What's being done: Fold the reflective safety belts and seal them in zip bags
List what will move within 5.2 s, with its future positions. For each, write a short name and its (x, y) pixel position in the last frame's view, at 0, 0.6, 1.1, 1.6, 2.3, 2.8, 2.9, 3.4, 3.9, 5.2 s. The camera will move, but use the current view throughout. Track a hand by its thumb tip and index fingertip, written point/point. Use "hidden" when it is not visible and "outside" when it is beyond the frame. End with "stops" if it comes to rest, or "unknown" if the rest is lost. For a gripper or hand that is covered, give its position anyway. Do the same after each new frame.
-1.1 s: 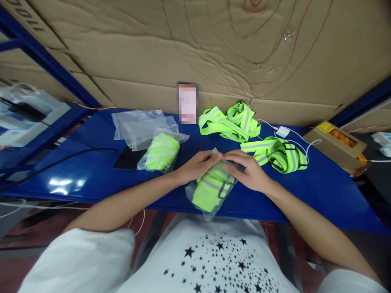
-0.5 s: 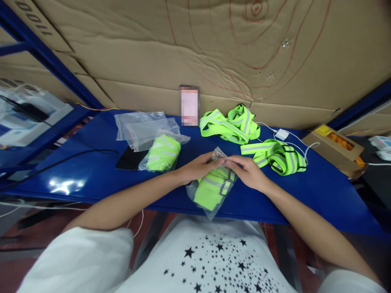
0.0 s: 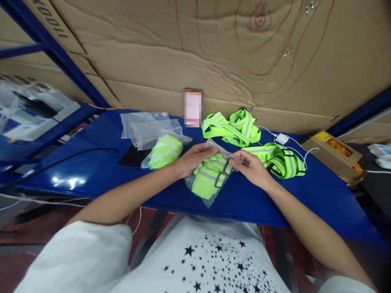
clear zip bag with folded reflective belt: (210, 175) (210, 170) (210, 170) (211, 174) (213, 182) (214, 183) (213, 183) (215, 187) (216, 189) (220, 173)
left hand: (221, 150)/(221, 152) (215, 142)/(218, 150) (211, 139)/(216, 146) (215, 143)/(217, 151) (222, 155)/(220, 158) (220, 151)/(221, 158) (219, 151)/(219, 159) (224, 158)/(228, 162) (226, 165)/(222, 165) (223, 175)/(225, 151)
right hand: (229, 161)/(229, 159) (233, 155)/(233, 159) (233, 154)/(238, 159) (233, 156)/(234, 159) (228, 160)/(231, 163) (227, 161)/(226, 163) (227, 161)/(226, 163) (226, 163)/(229, 167) (227, 163)/(229, 167) (243, 149)/(237, 151)

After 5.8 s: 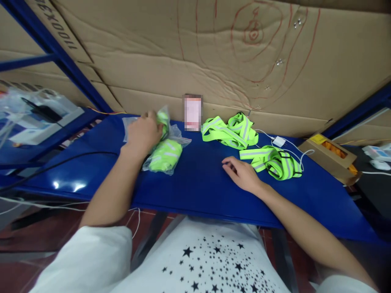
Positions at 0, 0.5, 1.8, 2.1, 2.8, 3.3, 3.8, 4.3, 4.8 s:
clear zip bag with folded reflective belt: (159, 124) (143, 129) stops
neon green reflective belt with black buckle: (276, 162) (276, 162) (265, 158) (268, 170) (261, 169) (260, 160) (259, 152) (256, 167) (253, 167)
left hand: (164, 122)/(155, 113) (190, 136)/(190, 126) (276, 190)/(283, 181) (274, 191)/(281, 181) (243, 166)/(245, 163) unknown
right hand: (225, 166)/(223, 163) (224, 170)/(221, 170) (261, 148)/(260, 149) (259, 150)/(257, 152) (263, 152)/(253, 151) unknown

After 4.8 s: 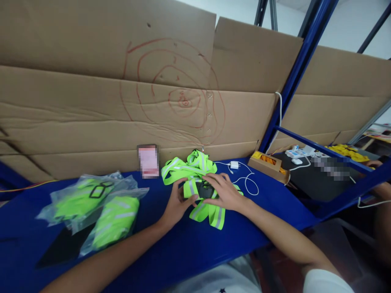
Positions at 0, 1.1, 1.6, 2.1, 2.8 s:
neon green reflective belt with black buckle: (208, 201) (204, 209) (208, 211) stops
left hand: (198, 197)/(188, 182) (189, 186)/(189, 184) (203, 206)/(202, 191) (201, 211)/(203, 198) (202, 207)/(205, 192)
right hand: (203, 204)/(203, 179) (205, 199)/(198, 188) (211, 184)/(208, 180) (204, 210)/(200, 190) (208, 203)/(202, 185)

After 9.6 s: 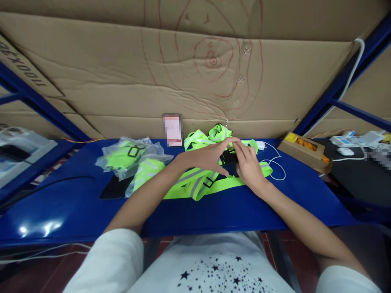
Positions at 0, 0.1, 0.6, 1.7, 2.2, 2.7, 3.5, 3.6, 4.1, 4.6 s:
neon green reflective belt with black buckle: (213, 176) (212, 174) (218, 162) (222, 161) (225, 162) (219, 155) (223, 157) (225, 157) (226, 165) (214, 182)
left hand: (228, 173)/(240, 141) (225, 166)/(234, 136) (228, 143)/(223, 108) (212, 146)/(234, 131) (230, 151)/(232, 145) (235, 150)/(237, 124) (241, 151)/(244, 139) (242, 149)/(244, 141) (221, 136)/(239, 149) (217, 183)/(223, 173)
right hand: (237, 159)/(231, 143) (232, 162)/(233, 139) (236, 158)/(230, 133) (254, 128)/(238, 139) (247, 147)/(239, 158) (235, 134)/(219, 127) (235, 134)/(236, 114) (236, 130)/(238, 110) (237, 143)/(223, 143) (216, 173)/(211, 158)

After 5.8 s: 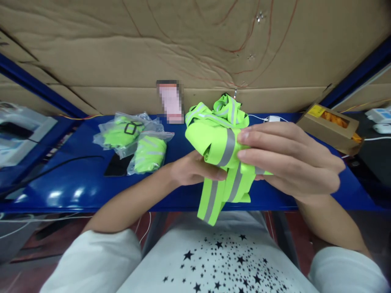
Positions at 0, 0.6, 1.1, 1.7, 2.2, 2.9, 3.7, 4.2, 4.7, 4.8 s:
neon green reflective belt with black buckle: (225, 167) (227, 173) (241, 151) (240, 136) (260, 142) (234, 145) (214, 179) (220, 171) stops
left hand: (230, 177)/(245, 163) (234, 172)/(238, 162) (249, 186)/(257, 162) (228, 149)/(247, 158) (228, 172)/(230, 161) (237, 169)/(246, 155) (226, 153)/(231, 161) (231, 165)/(232, 163) (234, 176)/(237, 167) (233, 174)/(236, 167)
right hand: (243, 167)/(234, 154) (232, 165)/(218, 146) (240, 149)/(237, 133) (256, 114)/(260, 98) (302, 104)/(285, 97) (244, 116)/(244, 108) (231, 160)/(210, 145) (230, 152)/(227, 133) (229, 151)/(231, 140) (229, 151)/(228, 139)

